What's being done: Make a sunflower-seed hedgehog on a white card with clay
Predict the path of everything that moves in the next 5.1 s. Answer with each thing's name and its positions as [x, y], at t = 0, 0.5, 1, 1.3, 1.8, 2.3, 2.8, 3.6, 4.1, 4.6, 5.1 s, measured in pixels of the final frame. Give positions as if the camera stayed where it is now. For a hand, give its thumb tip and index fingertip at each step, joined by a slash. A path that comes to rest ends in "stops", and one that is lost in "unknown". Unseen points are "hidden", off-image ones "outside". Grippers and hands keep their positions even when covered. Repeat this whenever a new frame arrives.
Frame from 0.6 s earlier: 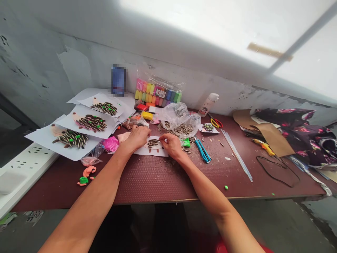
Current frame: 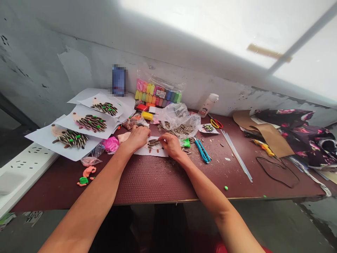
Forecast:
striped sunflower seed: hidden hidden hidden hidden hidden [164, 130] [165, 139] [161, 141] [160, 142] [159, 141] hidden
right hand: [161, 140]/[156, 141] [161, 139]/[155, 140] [169, 134]/[166, 134] [168, 131]/[166, 132] [170, 130]/[168, 133] [169, 134]/[164, 131] [169, 140]/[166, 140] [163, 141]/[161, 141] [163, 142]/[160, 142] [162, 142]/[159, 142] [171, 137]/[167, 137]

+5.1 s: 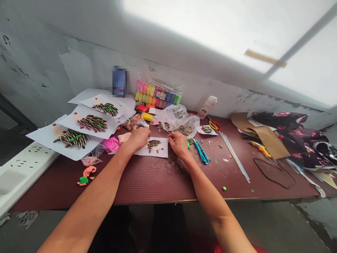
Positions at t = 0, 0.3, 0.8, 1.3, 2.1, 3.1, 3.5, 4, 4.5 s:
striped sunflower seed: hidden hidden hidden [168, 134] [165, 139] [162, 142] [160, 143] stops
right hand: [170, 138]/[167, 138] [169, 133]/[166, 134] [168, 131]/[166, 132] [169, 135]/[168, 135] [166, 140]/[165, 140] [165, 143]/[162, 144] [163, 144]/[159, 144] stops

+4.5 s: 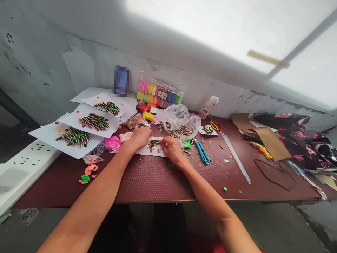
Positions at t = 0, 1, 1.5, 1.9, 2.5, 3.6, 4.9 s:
striped sunflower seed: hidden hidden hidden hidden [171, 130] [160, 144] [157, 145]
right hand: [162, 142]/[159, 144] [173, 133]/[171, 134] [173, 133]/[171, 134] [176, 132]/[173, 131] [172, 130]/[170, 131] [162, 145]/[160, 147] [158, 145]/[157, 148]

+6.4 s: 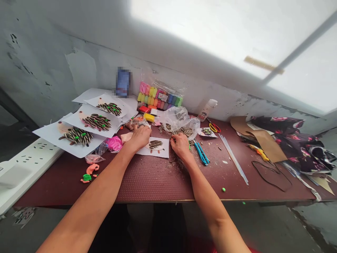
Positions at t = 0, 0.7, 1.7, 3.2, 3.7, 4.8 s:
striped sunflower seed: hidden [174, 133] [168, 139] [162, 144] [161, 145] hidden
right hand: [172, 139]/[171, 138] [175, 135]/[172, 136] [168, 138]/[170, 139] [164, 145]/[162, 146] [163, 145]/[161, 147] [176, 138]/[173, 138]

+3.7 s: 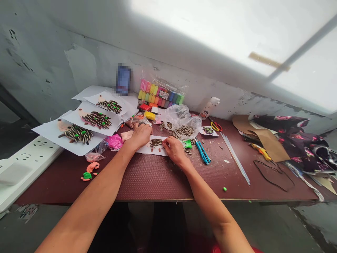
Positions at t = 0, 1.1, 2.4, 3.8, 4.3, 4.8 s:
right hand: [164, 144]/[162, 145] [177, 137]/[174, 137] [173, 135]/[171, 136] [172, 141]/[169, 142] [168, 142]/[166, 142] [168, 142]/[164, 142]

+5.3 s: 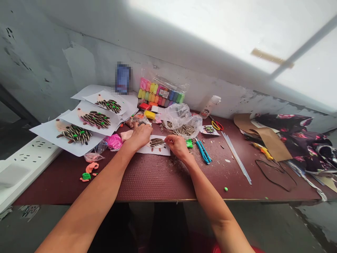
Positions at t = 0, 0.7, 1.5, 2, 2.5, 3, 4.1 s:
striped sunflower seed: hidden hidden hidden hidden [172, 135] [169, 141] [169, 144]
right hand: [167, 142]/[163, 143] [167, 142]/[163, 142] [174, 134]/[173, 134] [175, 132]/[174, 133] [174, 136]/[171, 136] [173, 141]/[169, 141] [170, 144]/[170, 145]

